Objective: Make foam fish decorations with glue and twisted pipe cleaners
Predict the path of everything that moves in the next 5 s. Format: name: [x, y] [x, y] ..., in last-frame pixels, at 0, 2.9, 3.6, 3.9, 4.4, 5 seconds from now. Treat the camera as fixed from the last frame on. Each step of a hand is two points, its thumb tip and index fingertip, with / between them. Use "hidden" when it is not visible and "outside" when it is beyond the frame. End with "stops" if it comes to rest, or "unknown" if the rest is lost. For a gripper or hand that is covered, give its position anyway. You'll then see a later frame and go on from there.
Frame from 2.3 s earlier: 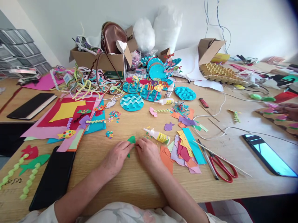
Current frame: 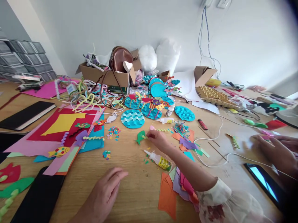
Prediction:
orange foam fish with colorful patches: [99, 123] [104, 119] [135, 184] [132, 193] [133, 187] [129, 183]
left hand: [116, 181]/[128, 175] [102, 119]/[104, 119] [116, 166]/[125, 153] [133, 183]/[134, 173] [131, 188]/[130, 178] [123, 180]/[128, 183]
right hand: [151, 138]/[146, 138] [156, 189]/[150, 192] [138, 184]/[141, 170] [136, 198]/[133, 176] [135, 190]/[138, 196] [163, 164]/[164, 154]

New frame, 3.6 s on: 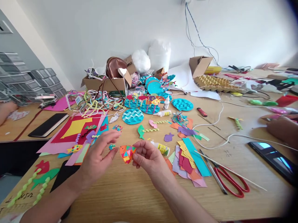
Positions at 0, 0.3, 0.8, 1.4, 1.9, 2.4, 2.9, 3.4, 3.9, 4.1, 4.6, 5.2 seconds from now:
orange foam fish with colorful patches: [127, 153] [126, 160] [133, 166] [132, 167] [132, 166] [134, 165] [128, 160] [127, 153] [134, 157] stops
glue bottle with yellow label: [162, 149] [162, 149] [162, 149] [162, 143] [163, 156] [168, 153] [169, 154] [169, 155] [169, 157] [165, 157] [149, 157] [145, 155]
left hand: [115, 146]/[120, 135] [128, 156]/[129, 151] [132, 167]/[132, 161] [128, 166]/[132, 167] [125, 167]/[128, 168] [130, 169]/[136, 162] [122, 157]/[128, 158] [125, 154]/[123, 150] [129, 160]/[133, 163] [135, 166]/[136, 168] [131, 166]/[136, 167] [131, 167]/[136, 167]
right hand: [130, 154]/[135, 148] [129, 163]/[130, 154] [136, 171]/[139, 175] [161, 149]/[161, 141] [159, 161]/[166, 154] [167, 155]/[170, 149] [168, 156]/[171, 150] [168, 158]/[171, 152] [163, 162]/[170, 154] [160, 161]/[166, 154] [143, 161]/[149, 154] [139, 157]/[144, 155]

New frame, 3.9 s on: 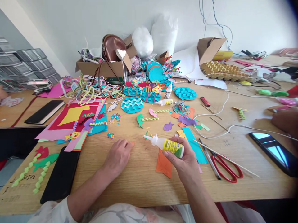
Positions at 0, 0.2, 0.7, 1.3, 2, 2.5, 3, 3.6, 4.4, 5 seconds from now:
glue bottle with yellow label: [168, 146] [164, 146] [143, 144] [136, 141] [130, 141] [129, 141] [132, 140] [130, 139] stops
left hand: [127, 148]/[131, 150] [133, 153]/[135, 155] [129, 154]/[134, 154] [129, 154]/[135, 154] stops
right hand: [162, 150]/[169, 143] [158, 150]/[165, 143] [141, 149]/[147, 143] [137, 146]/[142, 143] [134, 142]/[143, 146] [132, 147]/[138, 142] [134, 146]/[140, 143] [132, 141]/[141, 143] [133, 143]/[141, 145] [132, 144]/[140, 145]

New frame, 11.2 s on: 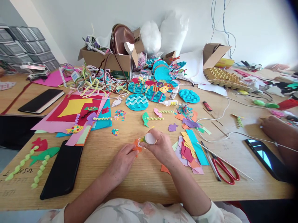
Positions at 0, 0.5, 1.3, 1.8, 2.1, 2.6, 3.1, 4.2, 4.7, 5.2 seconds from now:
glue bottle with yellow label: [148, 139] [149, 142] [148, 141] [148, 140] [148, 140] [150, 141] [148, 141] [164, 136] [162, 134] [158, 136]
right hand: [140, 140]/[149, 143] [140, 142]/[149, 145] [139, 142]/[149, 145] [140, 142]/[149, 144] [140, 142]/[149, 144] [141, 142]/[149, 143] [140, 142]/[149, 144] [169, 133]/[169, 133] [164, 136]/[167, 134] [164, 139]/[164, 133]

